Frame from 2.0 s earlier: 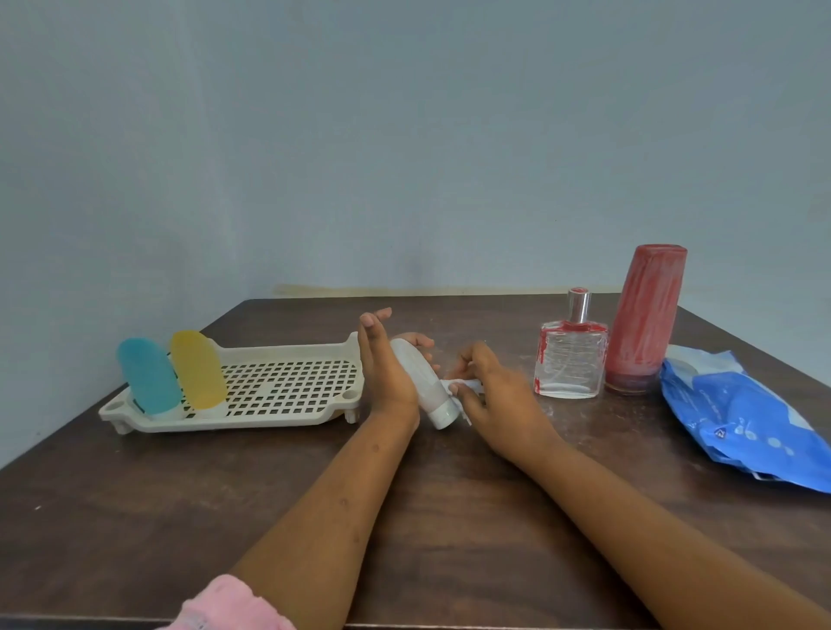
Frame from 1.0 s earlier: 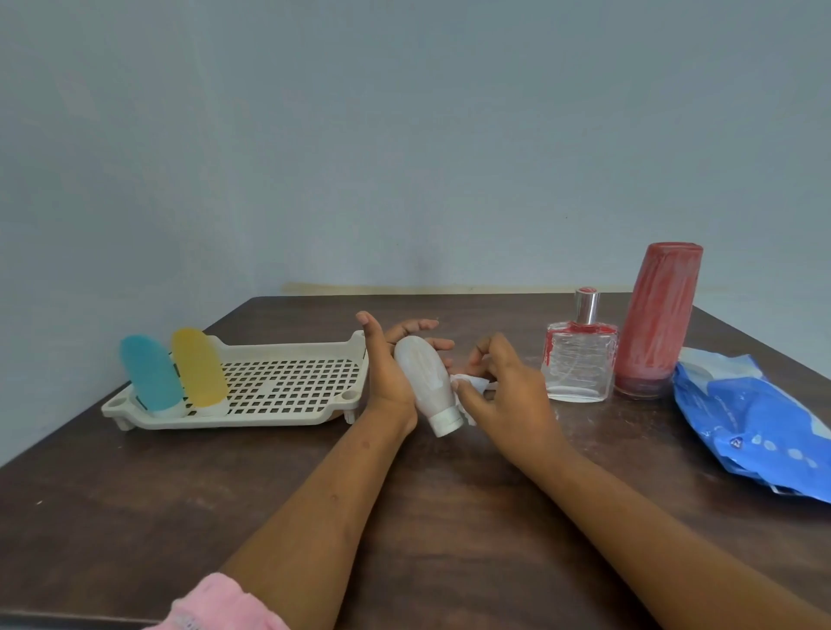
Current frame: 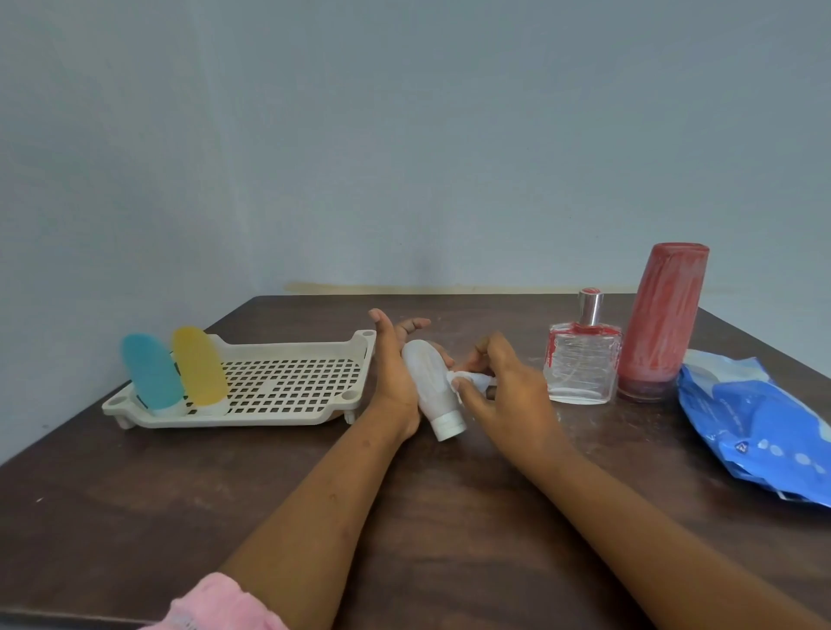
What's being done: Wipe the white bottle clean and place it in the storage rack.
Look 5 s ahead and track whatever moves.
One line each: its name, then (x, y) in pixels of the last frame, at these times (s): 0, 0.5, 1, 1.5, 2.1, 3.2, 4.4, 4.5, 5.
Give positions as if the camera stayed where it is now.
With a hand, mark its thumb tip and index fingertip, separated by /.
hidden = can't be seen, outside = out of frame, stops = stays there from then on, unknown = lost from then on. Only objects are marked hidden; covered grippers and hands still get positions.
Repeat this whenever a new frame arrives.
white squeeze bottle: (432, 388) (435, 388) (427, 379) (436, 387) (440, 389) (462, 367) stops
white wet wipe: (471, 384) (470, 383) (447, 402) (467, 384) (468, 382) (494, 377) (502, 371) stops
left hand: (384, 308)/(439, 325) (390, 304)/(435, 317) (396, 312)/(431, 322) (414, 305)/(435, 304) (412, 310)/(438, 307) (420, 308)/(445, 339) (482, 415)/(485, 361) (482, 417)/(488, 362) (478, 416)/(482, 374)
right hand: (455, 377)/(469, 367) (454, 377)/(464, 366) (425, 399)/(435, 381) (449, 381)/(467, 361) (454, 372)/(473, 361) (460, 375)/(488, 359) (483, 357)/(487, 350) (486, 352)/(494, 338) (486, 352)/(484, 344)

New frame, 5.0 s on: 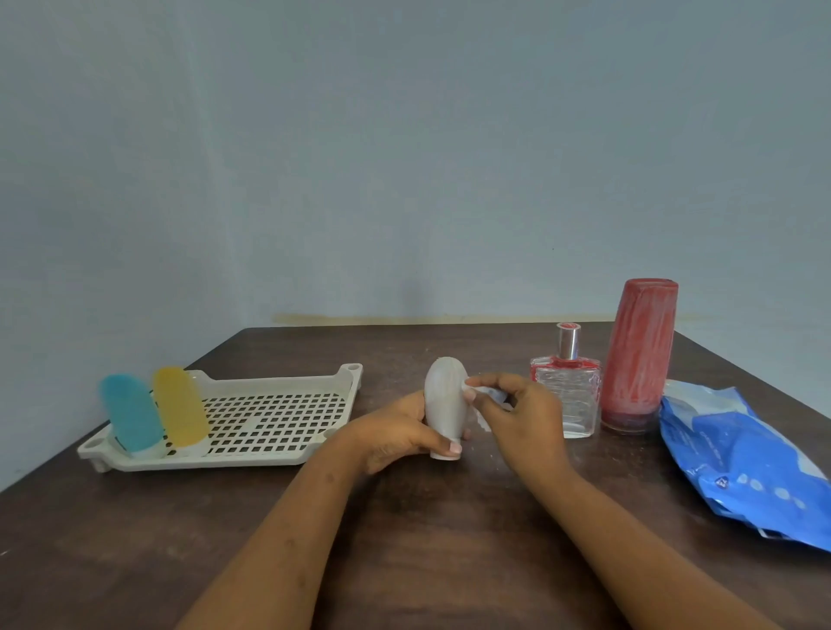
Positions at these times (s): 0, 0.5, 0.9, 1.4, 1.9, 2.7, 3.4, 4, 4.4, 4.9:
white squeeze bottle: (447, 404) (444, 411) (441, 411) (439, 430) (448, 435) (437, 439) (442, 410) (440, 400) (447, 407) (455, 413)
white wet wipe: (486, 403) (480, 405) (482, 407) (479, 401) (481, 393) (445, 412) (489, 413) (479, 420) (484, 372) (472, 383)
left hand: (461, 452)/(465, 408) (454, 458)/(469, 422) (447, 461)/(465, 421) (434, 481)/(457, 433) (453, 478)/(448, 437) (450, 468)/(458, 430) (437, 447)/(455, 403) (443, 436)/(456, 395) (454, 443)/(466, 406) (466, 449)/(471, 407)
right hand: (468, 387)/(466, 379) (467, 383)/(461, 371) (467, 385)/(461, 376) (468, 388)/(459, 380) (468, 387)/(462, 385) (437, 413)/(434, 395) (483, 381)/(484, 365) (478, 391)/(483, 384) (486, 373)/(477, 349) (475, 401)/(460, 348)

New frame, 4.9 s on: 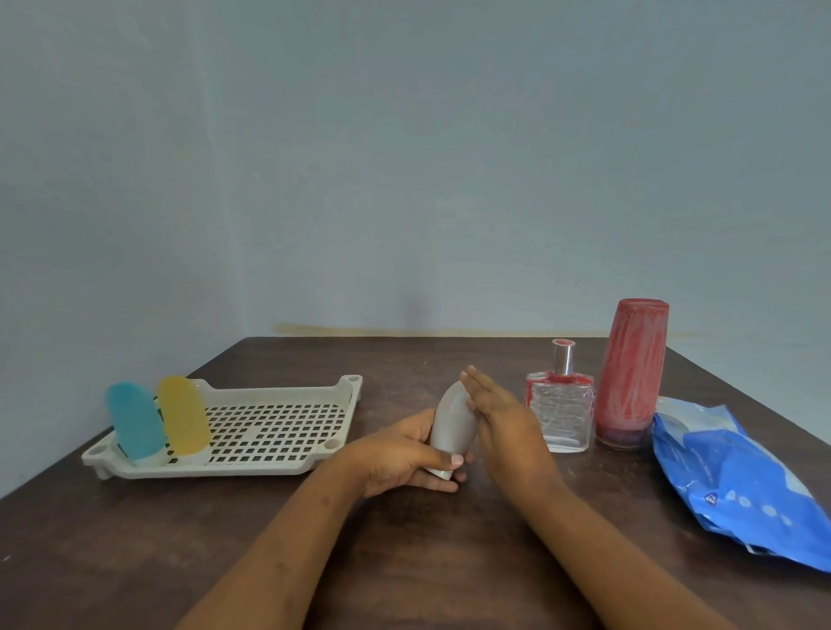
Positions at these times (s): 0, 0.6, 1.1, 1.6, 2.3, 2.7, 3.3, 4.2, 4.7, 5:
white squeeze bottle: (453, 426) (444, 406) (461, 422) (454, 413) (459, 398) (442, 385) (426, 370) (441, 371) (402, 359) (421, 367)
white wet wipe: (470, 396) (443, 399) (477, 382) (464, 389) (493, 406) (472, 406) (457, 422) (463, 437) (453, 414) (464, 413)
left hand: (464, 461)/(469, 420) (454, 447)/(462, 406) (466, 461)/(471, 412) (457, 435)/(468, 355) (477, 439)/(454, 349) (461, 417)/(452, 376) (447, 396)/(433, 361) (475, 392)/(467, 371) (448, 384)/(434, 352) (467, 400)/(453, 363)
right hand: (473, 414)/(459, 362) (440, 443)/(426, 416) (487, 390)/(468, 364) (473, 398)/(467, 385) (487, 377)/(467, 370) (466, 394)/(460, 380) (454, 405)/(449, 396) (455, 411)/(443, 403) (454, 397)/(450, 398) (462, 398)/(459, 399)

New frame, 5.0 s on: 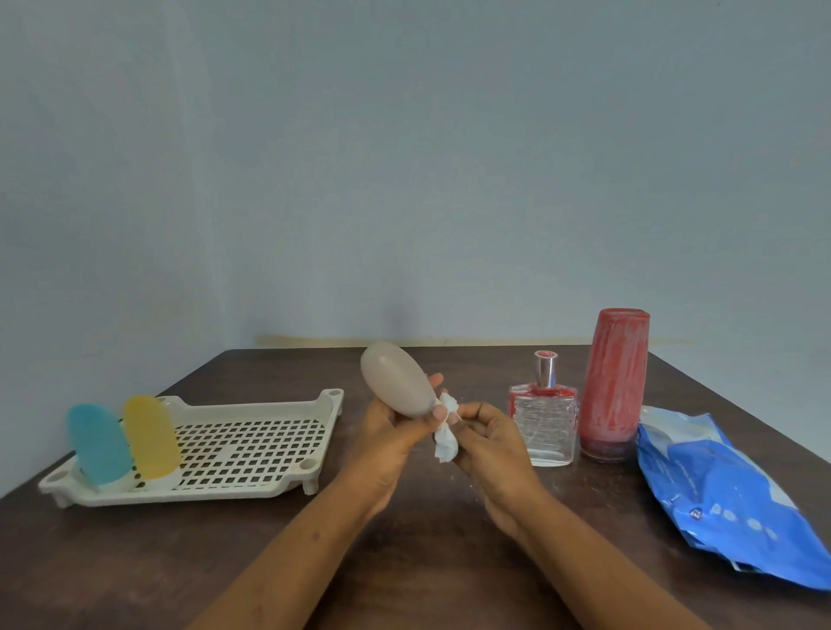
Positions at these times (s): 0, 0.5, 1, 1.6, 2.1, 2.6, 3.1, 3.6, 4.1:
white squeeze bottle: (400, 382) (423, 401) (438, 442) (420, 455) (426, 425) (441, 415) (443, 414) (444, 407) (419, 378)
white wet wipe: (445, 429) (456, 412) (441, 422) (442, 416) (442, 411) (481, 407) (452, 380) (450, 381) (441, 441)
left hand: (447, 416)/(433, 377) (441, 431)/(421, 387) (412, 430)/(446, 379) (430, 438)/(443, 391) (420, 442)/(422, 388) (450, 446)/(435, 391) (463, 440)/(444, 387) (460, 428)/(431, 360) (427, 396)/(423, 388)
right hand: (443, 414)/(440, 414) (461, 398)/(458, 390) (450, 417)/(439, 416) (418, 448)/(405, 457) (452, 421)/(437, 416) (480, 399)/(478, 377) (454, 404)/(448, 365) (466, 409)/(447, 374) (442, 421)/(435, 380)

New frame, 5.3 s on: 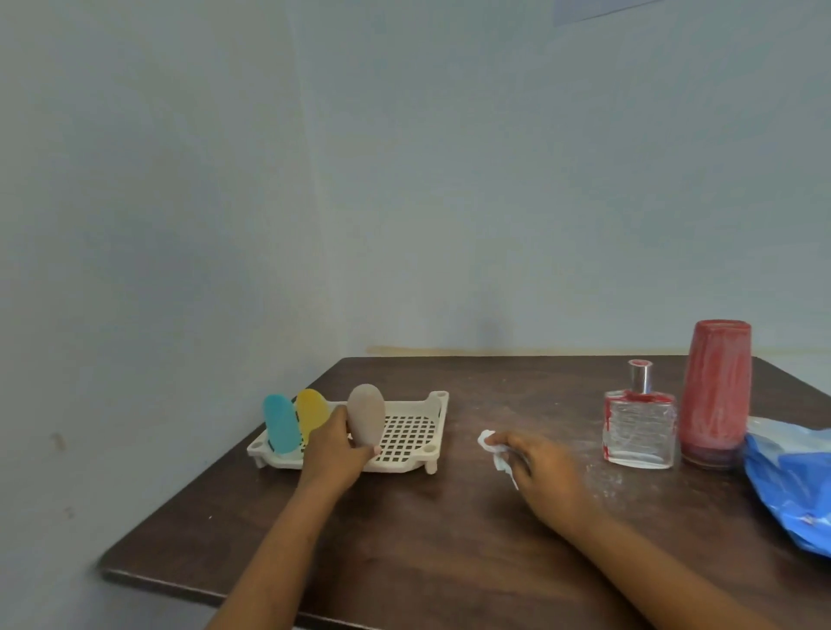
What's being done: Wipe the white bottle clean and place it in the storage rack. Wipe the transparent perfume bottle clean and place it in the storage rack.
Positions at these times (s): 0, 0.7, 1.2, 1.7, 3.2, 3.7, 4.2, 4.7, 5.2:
white squeeze bottle: (366, 418) (362, 422) (363, 410) (359, 412) (346, 423) stops
white wet wipe: (497, 453) (482, 447) (484, 449) (483, 449) (539, 438) (666, 432) (657, 435) (652, 441) (609, 405)
transparent perfume bottle: (639, 427) (639, 427) (639, 427) (639, 427) (639, 427) (639, 427) (638, 427) (553, 430) (522, 446)
left hand: (380, 447)/(359, 416) (371, 449)/(347, 387) (382, 406)/(354, 383) (363, 401)/(350, 386) (501, 439)/(504, 407) (626, 374)/(614, 352) (658, 387)/(612, 330) (570, 387)/(528, 331) (536, 404)/(502, 351)
right hand: (503, 451)/(482, 445) (486, 446)/(468, 444) (493, 447)/(471, 443) (495, 447)/(472, 442) (555, 450)/(530, 434) (685, 456)/(661, 434) (668, 450)/(646, 431) (660, 454)/(643, 436) (614, 396)/(602, 382)

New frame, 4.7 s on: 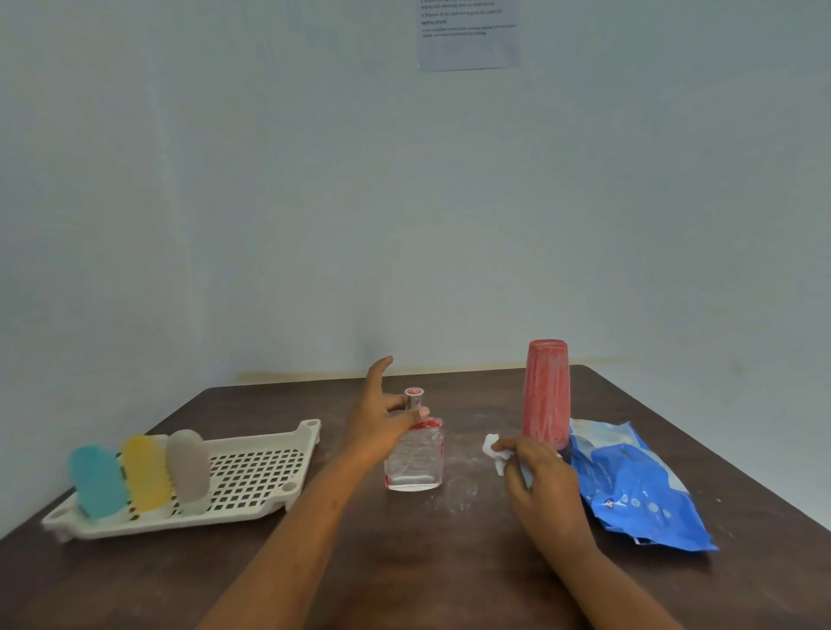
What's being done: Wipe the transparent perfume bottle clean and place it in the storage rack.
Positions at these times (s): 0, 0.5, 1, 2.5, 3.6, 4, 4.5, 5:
white wet wipe: (497, 451) (459, 422) (373, 400) (395, 399) (384, 400) (382, 407) (373, 415) (373, 425)
transparent perfume bottle: (414, 451) (384, 471) stops
left hand: (429, 407)/(393, 354) (397, 427)/(367, 375) (372, 425)/(381, 412) (377, 430)/(379, 410) (377, 433)/(364, 389) (378, 428)/(343, 380) (377, 428)/(337, 379) (377, 430)/(332, 378)
right hand: (504, 462)/(490, 447) (464, 413)/(453, 400) (377, 389)/(365, 380) (397, 392)/(386, 393) (391, 390)/(377, 391) (367, 399)/(376, 407) (362, 419)/(362, 423) (366, 431)/(363, 422)

